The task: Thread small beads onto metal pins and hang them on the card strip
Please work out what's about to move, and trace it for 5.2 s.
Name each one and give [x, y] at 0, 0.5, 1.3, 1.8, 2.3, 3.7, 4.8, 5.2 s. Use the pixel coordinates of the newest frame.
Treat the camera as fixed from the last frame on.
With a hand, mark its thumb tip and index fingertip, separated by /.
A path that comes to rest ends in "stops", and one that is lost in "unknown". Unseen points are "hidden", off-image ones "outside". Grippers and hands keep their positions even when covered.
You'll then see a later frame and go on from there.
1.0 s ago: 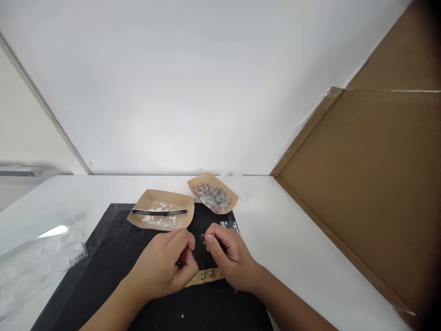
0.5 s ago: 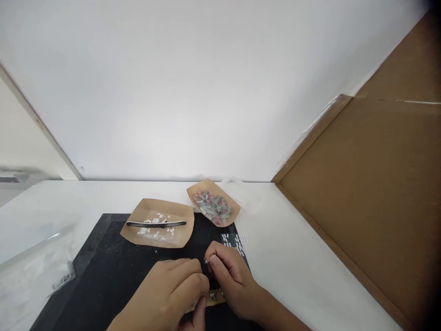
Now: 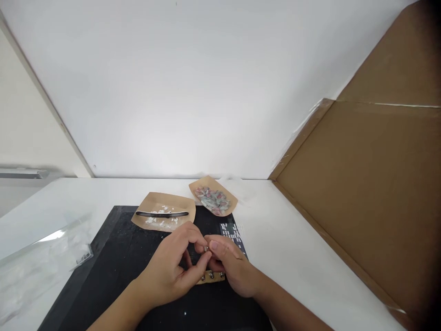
left hand: [205, 253]/[206, 248] [208, 254]/[208, 251] [210, 255]/[209, 255] [208, 253]/[211, 255] [209, 255]/[210, 254] [207, 254]/[209, 257] [203, 253]/[213, 248] [203, 252]/[214, 248]
right hand: [208, 237]/[210, 259] [213, 239]/[222, 261] [215, 242]/[226, 268] [216, 243]/[226, 268] [216, 243]/[226, 269] [214, 242]/[225, 265] [214, 240]/[230, 262] [214, 239]/[230, 261]

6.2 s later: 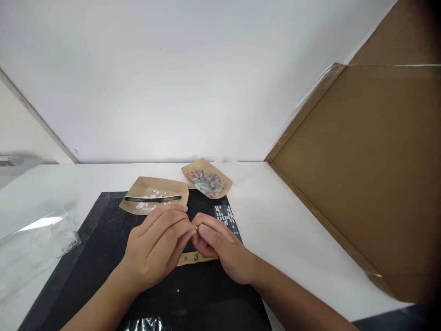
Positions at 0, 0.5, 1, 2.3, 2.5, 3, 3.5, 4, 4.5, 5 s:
small silver metal pin: [196, 228] [195, 228] [196, 229] [198, 218] [199, 216] [198, 214] [199, 214] [203, 208] stops
left hand: [186, 229]/[192, 229] [190, 230]/[193, 233] [192, 234]/[193, 233] [190, 224]/[197, 219] [192, 223]/[198, 219] [190, 219]/[197, 215] [190, 220]/[197, 218] [184, 212]/[188, 211] [155, 194]/[157, 203] [147, 188]/[144, 207]
right hand: [200, 225]/[199, 245] [197, 233]/[199, 248] [198, 233]/[204, 249] [199, 217]/[196, 237] [200, 215]/[196, 233] [202, 213]/[195, 232] [205, 210]/[196, 230] [209, 207]/[199, 222] stops

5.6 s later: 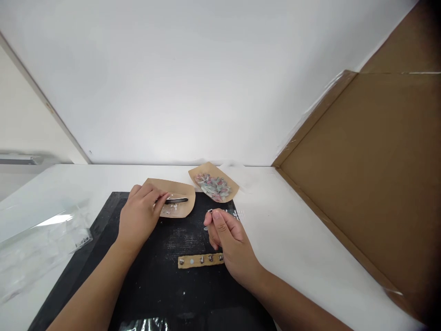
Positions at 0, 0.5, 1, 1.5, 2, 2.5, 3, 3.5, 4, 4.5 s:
small silver metal pin: [210, 211] [209, 212] [209, 212] [209, 211] [207, 216] [205, 219] [199, 222] [197, 228] [201, 223] [201, 224]
left hand: [168, 195]/[165, 199] [164, 194]/[165, 194] [164, 195]/[165, 196] [161, 192]/[163, 190] [196, 224]/[205, 216] [198, 225]/[206, 223] [196, 226]/[199, 229] [194, 226]/[191, 235] [197, 228]/[201, 226] [195, 227]/[200, 231]
right hand: [215, 210]/[205, 226] [215, 210]/[205, 226] [214, 210]/[205, 226] [215, 210]/[205, 227] [211, 215]/[206, 234] [208, 219]/[207, 238] [201, 226]/[201, 241] [198, 231]/[203, 248] [204, 221]/[206, 242] [203, 224]/[205, 244]

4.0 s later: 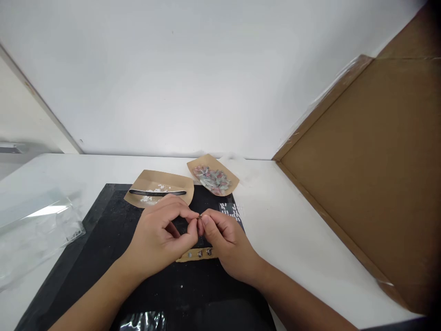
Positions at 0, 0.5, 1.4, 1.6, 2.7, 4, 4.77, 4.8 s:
small silver metal pin: [200, 217] [200, 218] [201, 216] [199, 216] [188, 256] [189, 253] [191, 257] [191, 257]
small silver metal pin: [179, 256] [179, 256] [179, 256] [179, 256] [179, 256] [179, 255] [194, 232] [195, 231]
left hand: [195, 223]/[200, 221] [193, 221]/[199, 225] [174, 198]/[173, 207] [168, 190]/[163, 201] [181, 207]/[186, 204] [171, 264]/[182, 260] [195, 235]/[194, 238] [196, 233]/[195, 236]
right hand: [203, 215]/[205, 236] [202, 219]/[203, 239] [204, 214]/[204, 235] [201, 215]/[194, 227] [188, 258]/[187, 257] [194, 255]/[192, 249] [187, 252]/[195, 240] [188, 247]/[195, 238]

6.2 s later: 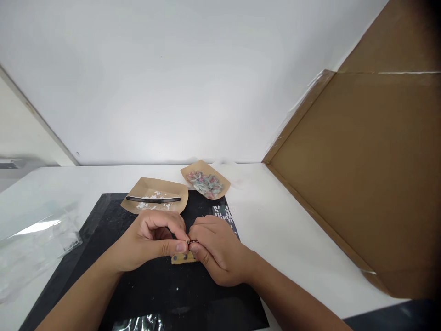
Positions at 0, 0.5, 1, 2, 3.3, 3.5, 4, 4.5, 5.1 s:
small silver metal pin: [190, 243] [189, 246] [190, 241] [190, 241] [188, 244] [189, 245] [187, 235] [189, 226] [195, 213]
left hand: [185, 247]/[186, 245] [186, 244]/[186, 247] [188, 244]/[189, 242] [186, 243]/[190, 240] [185, 239]/[183, 244] [186, 237]/[181, 246] [177, 214]/[177, 225] unknown
right hand: [190, 247]/[196, 254] [191, 248]/[197, 261] [193, 243]/[199, 256] [191, 244]/[195, 249] [192, 235]/[195, 242] [195, 232]/[197, 242] [195, 229]/[185, 232] [193, 228]/[187, 230] [196, 217]/[190, 212]

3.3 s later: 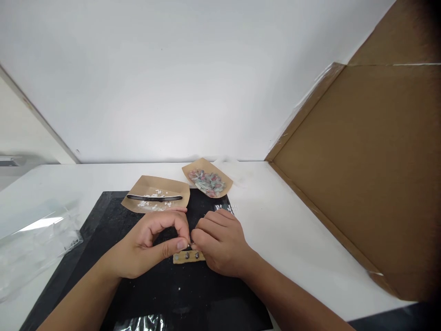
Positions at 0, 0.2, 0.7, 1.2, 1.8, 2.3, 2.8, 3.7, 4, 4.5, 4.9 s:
small silver metal pin: [190, 245] [192, 245] [189, 235] [191, 226] [197, 212] [192, 213] [192, 217] [188, 222] [188, 222] [185, 233] [185, 233]
left hand: [187, 240]/[185, 245] [188, 238]/[183, 246] [179, 214]/[179, 225] unknown
right hand: [195, 235]/[198, 242] [198, 232]/[199, 242] [198, 229]/[187, 232] [195, 227]/[189, 230] [198, 216]/[192, 211] [195, 215]/[188, 210] [197, 217]/[188, 214] [190, 224]/[183, 222] [190, 224]/[183, 221] [186, 236]/[179, 233] [187, 236]/[180, 234]

